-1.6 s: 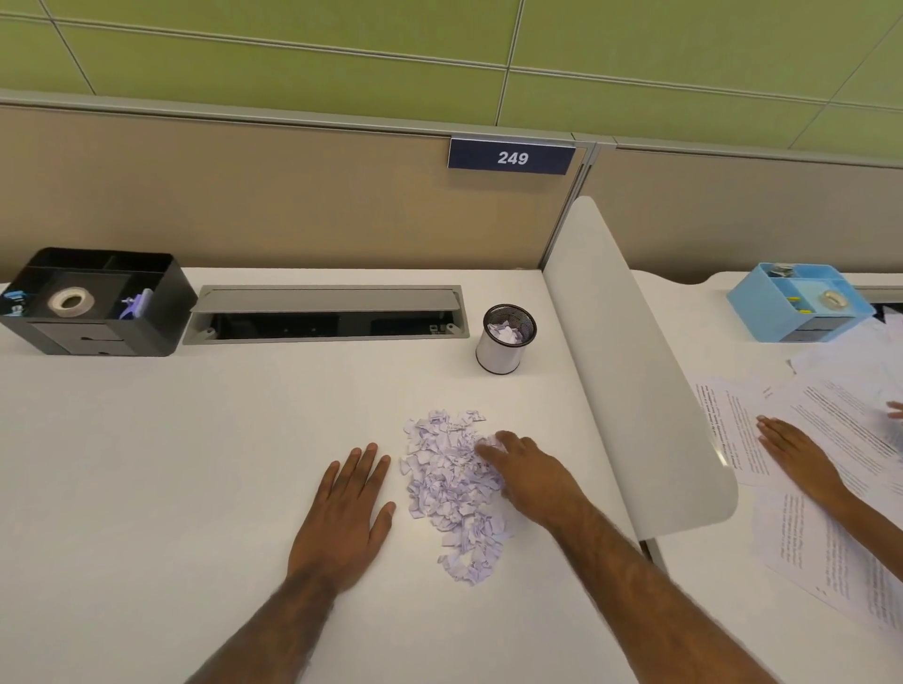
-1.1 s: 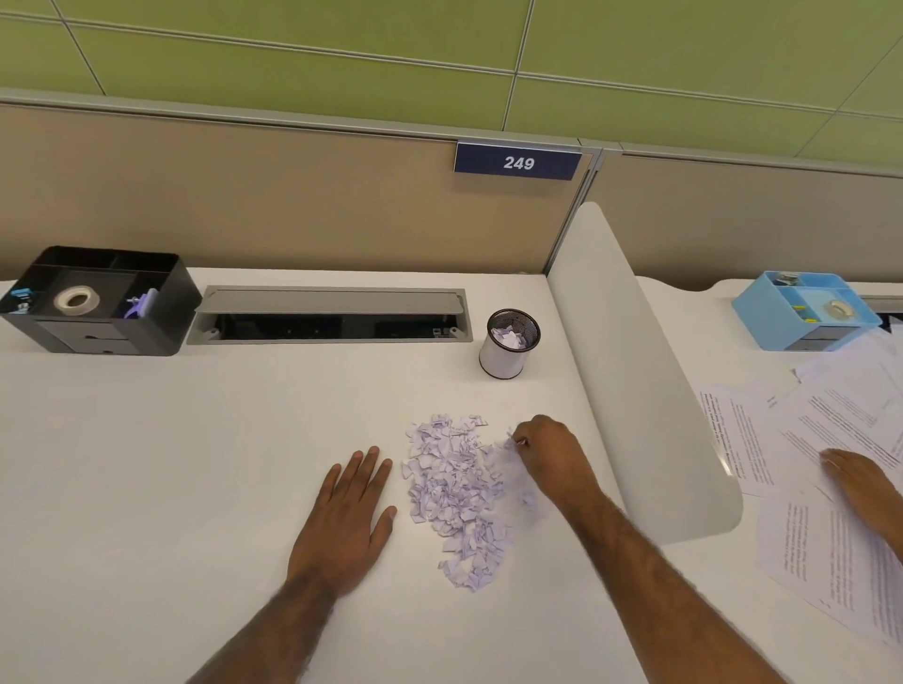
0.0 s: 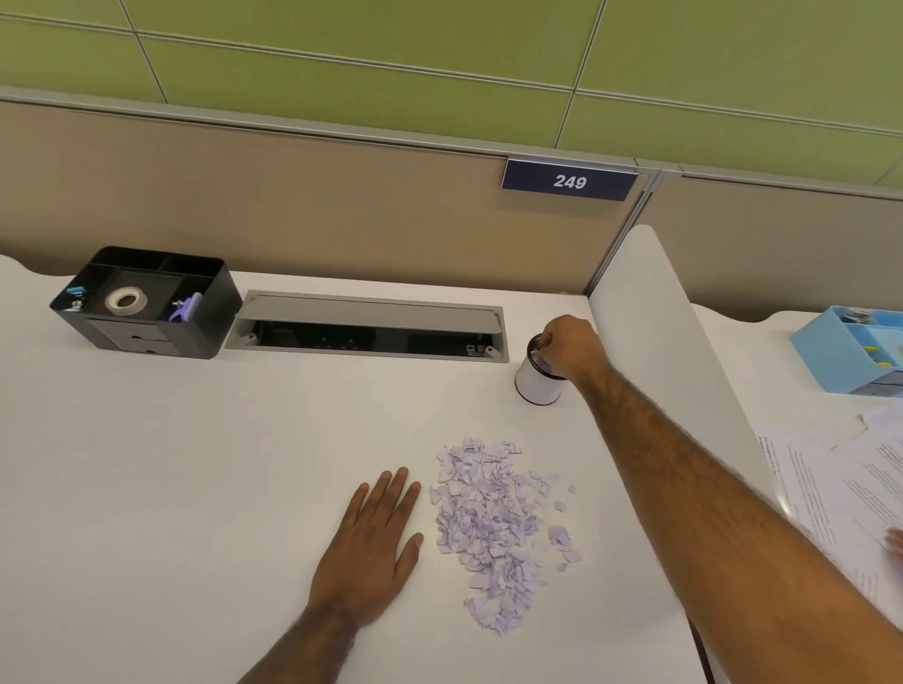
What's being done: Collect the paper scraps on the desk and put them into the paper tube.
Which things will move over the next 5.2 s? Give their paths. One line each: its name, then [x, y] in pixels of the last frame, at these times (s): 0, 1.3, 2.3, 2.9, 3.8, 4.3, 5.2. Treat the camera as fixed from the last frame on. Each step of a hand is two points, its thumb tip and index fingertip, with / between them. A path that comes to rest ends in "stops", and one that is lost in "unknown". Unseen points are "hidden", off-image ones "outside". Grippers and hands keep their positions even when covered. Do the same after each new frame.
pile of paper scraps: [491, 530] [491, 515] [473, 501] [473, 502] [488, 512] stops
handful of paper scraps: hidden hidden hidden hidden [539, 437] [545, 354] [547, 356]
right hand: [546, 353]/[547, 350] [464, 585]/[535, 540] [491, 462]/[490, 445] [493, 543]/[497, 455] [544, 435]/[536, 435] [558, 355]/[552, 352] [566, 348]/[554, 350]

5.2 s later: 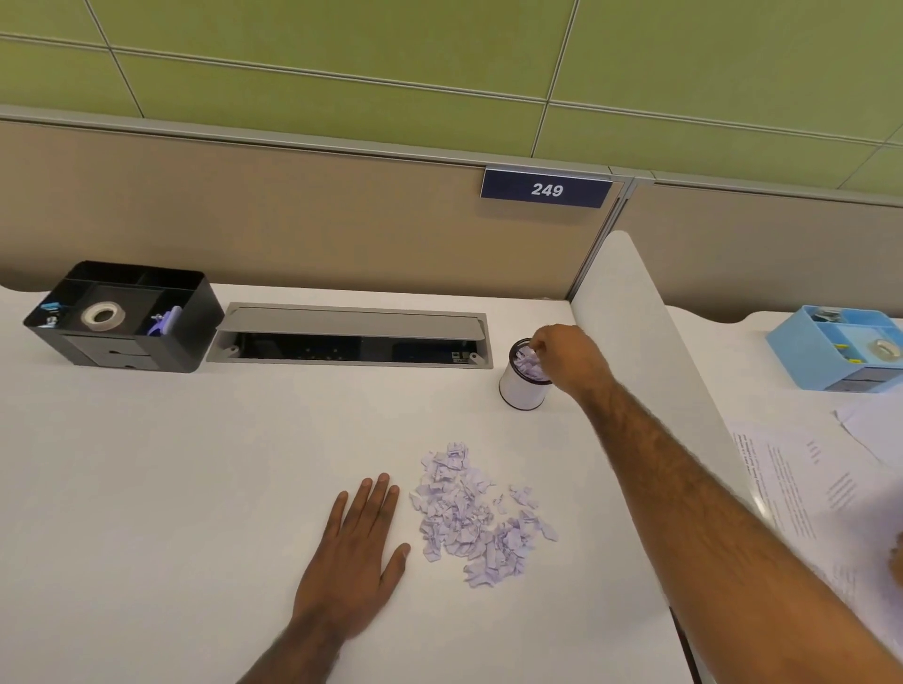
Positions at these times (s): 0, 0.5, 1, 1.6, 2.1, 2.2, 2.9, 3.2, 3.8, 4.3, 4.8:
pile of paper scraps: [474, 518] [456, 503] [453, 505] [447, 481] [474, 519] [473, 521] [488, 519] stops
handful of paper scraps: hidden hidden hidden hidden [455, 474] [462, 481] hidden hidden [525, 358] [520, 359] [528, 362]
right hand: [547, 352]/[536, 354] [483, 536]/[507, 485] [452, 545]/[505, 491] [471, 501]/[469, 475] [456, 478]/[452, 465] [460, 497]/[457, 462] unknown

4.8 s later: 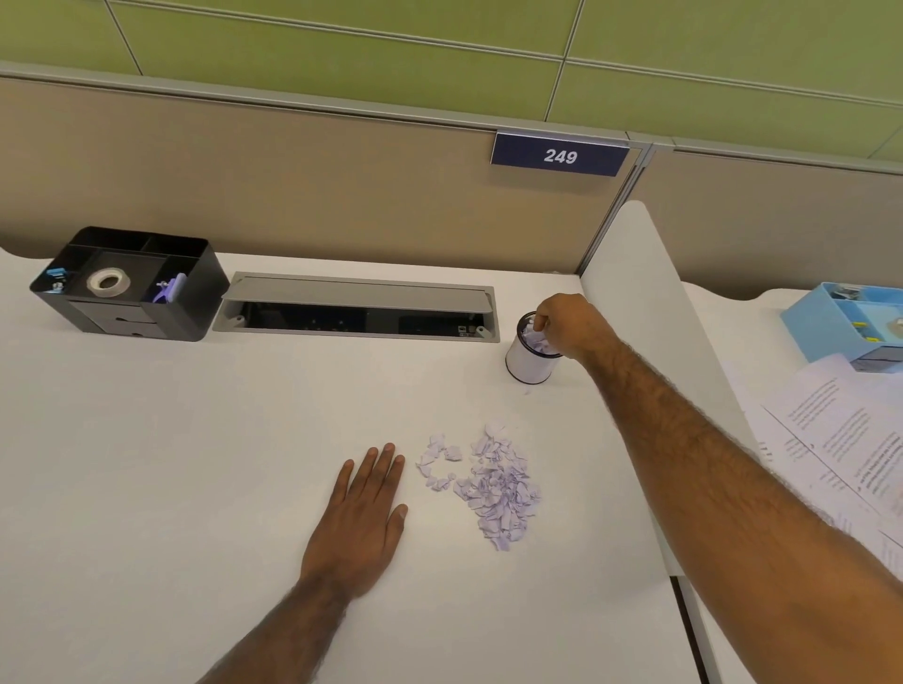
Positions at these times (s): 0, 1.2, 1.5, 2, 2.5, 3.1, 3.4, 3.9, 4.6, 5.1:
pile of paper scraps: [494, 488] [494, 488] [494, 488] [494, 488] [494, 488] [489, 484] [485, 489] [459, 486] [447, 491] [445, 501]
right hand: [550, 335]/[541, 333] [545, 438]/[536, 392] [543, 449]/[528, 414] [546, 430]/[532, 384] [542, 421]/[529, 392] [526, 509]/[530, 485] [513, 531]/[564, 504] [492, 463]/[537, 440] [466, 441]/[461, 418] [472, 468]/[446, 454]

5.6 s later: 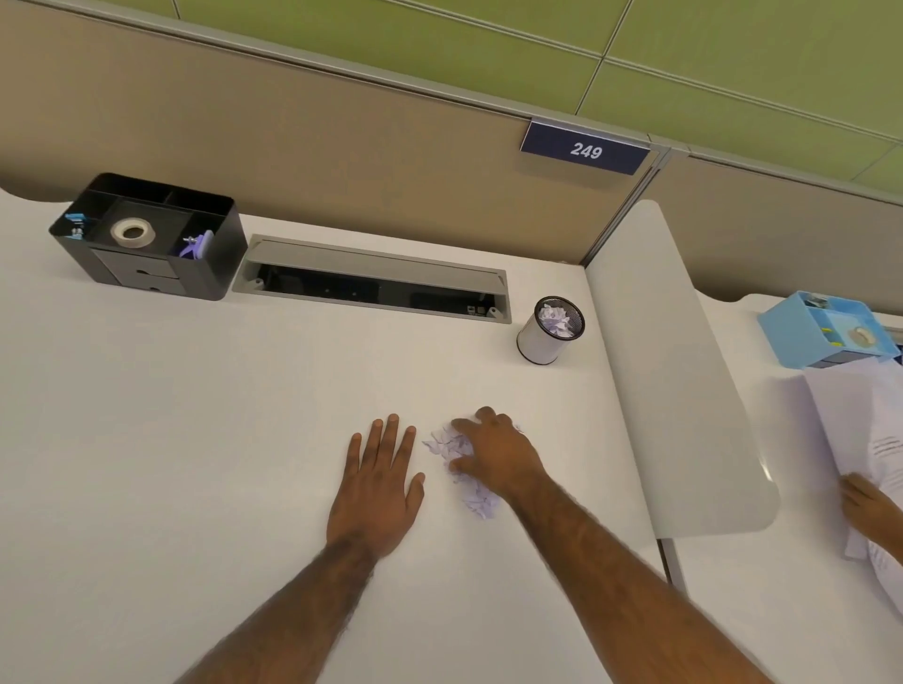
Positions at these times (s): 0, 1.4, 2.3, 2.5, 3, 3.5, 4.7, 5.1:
handful of paper scraps: [457, 443] [561, 313] [552, 316] [553, 317] hidden hidden hidden hidden
left hand: [413, 477]/[404, 431] [414, 478]/[404, 432] [414, 476]/[404, 429] [414, 477]/[405, 430] [414, 475]/[405, 428] [414, 478]/[405, 433] [390, 474]/[378, 431] [390, 473]/[377, 430]
right hand: [454, 462]/[456, 426] [570, 303]/[566, 302] [574, 308]/[564, 308] [577, 308]/[567, 309] [553, 365]/[545, 355] [490, 484]/[529, 452] [484, 434]/[487, 417] [494, 487]/[513, 436]

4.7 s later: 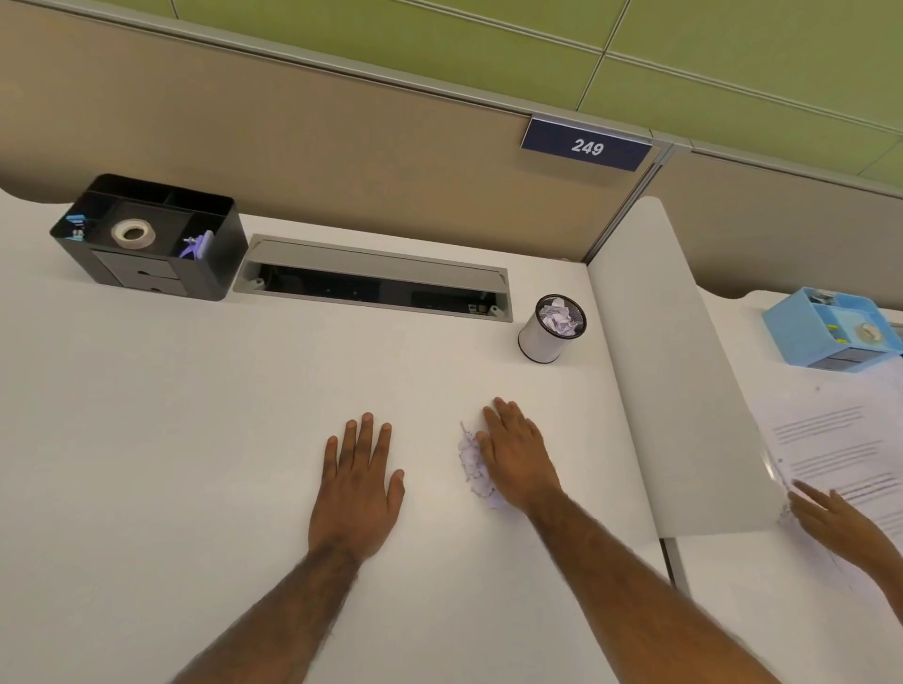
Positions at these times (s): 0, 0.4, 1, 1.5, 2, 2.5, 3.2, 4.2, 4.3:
pile of paper scraps: [477, 464] [483, 466] [471, 463] [494, 475] [494, 475] [494, 475] [494, 475] [494, 475] [484, 466]
handful of paper scraps: hidden hidden [470, 461] [501, 439] [567, 312] [548, 311] [553, 313] hidden hidden
right hand: [485, 433]/[489, 416] [496, 486]/[515, 434] [486, 487]/[471, 470] [518, 440]/[512, 449] [587, 323]/[577, 320] [548, 314]/[557, 316] [569, 296]/[568, 294] [538, 423]/[553, 414] [509, 441]/[538, 426]

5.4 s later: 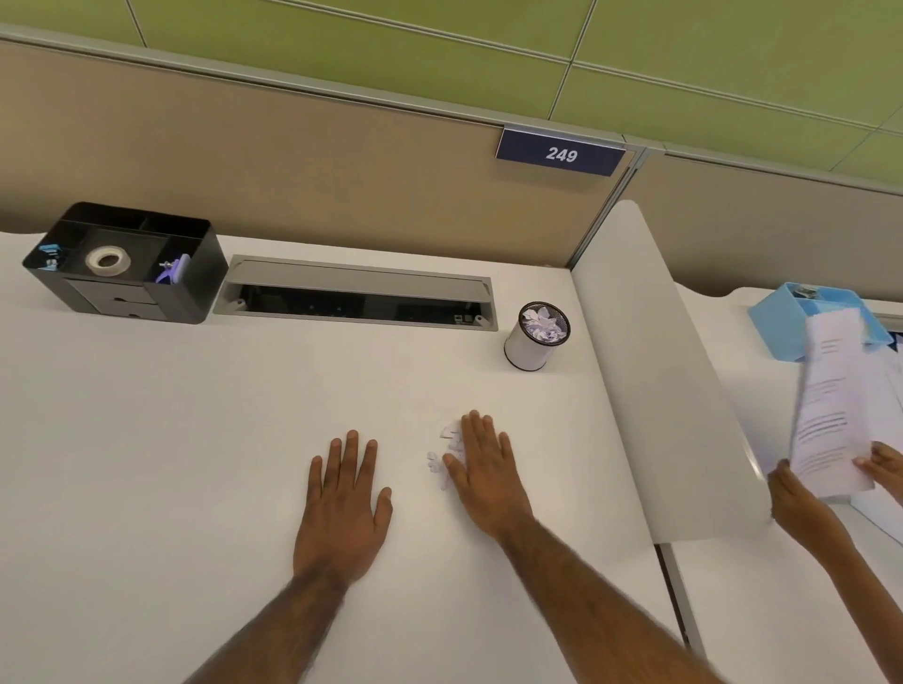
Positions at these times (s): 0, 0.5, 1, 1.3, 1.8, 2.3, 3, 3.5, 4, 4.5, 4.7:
pile of paper scraps: [449, 450] [433, 466] [448, 471] [440, 476] [434, 481] [446, 479] stops
handful of paper scraps: hidden hidden hidden hidden hidden [473, 459] [535, 317] [531, 317] [538, 319] stops
right hand: [453, 453]/[468, 416] [450, 473]/[437, 452] [487, 485]/[463, 453] [463, 493]/[442, 454] [440, 482]/[434, 476] [486, 455]/[474, 454] [545, 323]/[540, 323] [530, 319]/[537, 324] [560, 308]/[550, 311] [575, 319]/[558, 319] [556, 351]/[542, 343]

